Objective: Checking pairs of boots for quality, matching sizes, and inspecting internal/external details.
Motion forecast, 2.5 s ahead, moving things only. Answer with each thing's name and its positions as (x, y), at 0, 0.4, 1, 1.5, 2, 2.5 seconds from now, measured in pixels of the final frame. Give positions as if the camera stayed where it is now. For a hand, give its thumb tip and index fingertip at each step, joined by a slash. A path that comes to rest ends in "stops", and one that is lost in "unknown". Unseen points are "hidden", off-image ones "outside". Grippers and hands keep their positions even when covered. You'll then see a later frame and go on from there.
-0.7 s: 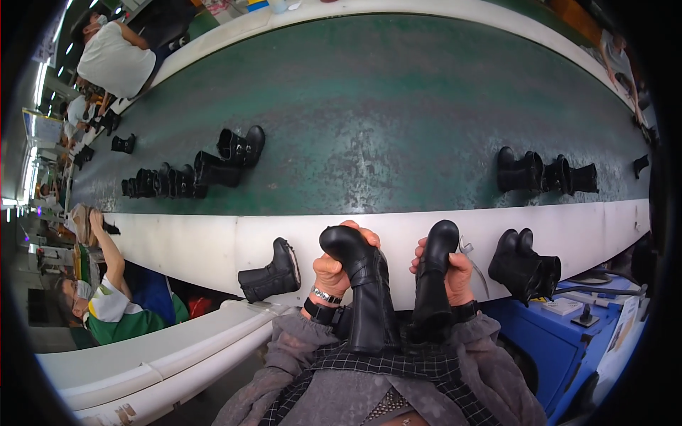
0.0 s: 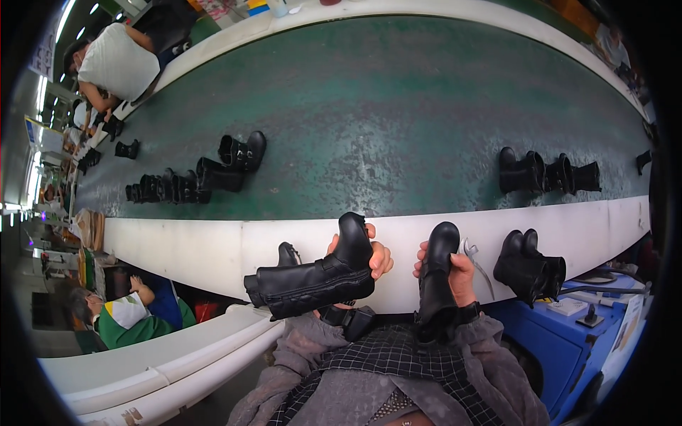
black quilted buckle boot: (323, 277) (329, 277) (333, 254) (368, 227) (373, 225) (378, 223)
black quilted buckle boot: (437, 279) (470, 274) (465, 273) (424, 221) stops
left hand: (337, 232)/(370, 235) (347, 236)/(383, 237) (316, 248)/(337, 237) (344, 249)/(354, 246) (352, 245)/(362, 245) (355, 244)/(367, 241)
right hand: (454, 255)/(425, 246) (459, 246)/(424, 257) (462, 244)/(430, 247) (444, 246)/(427, 238) stops

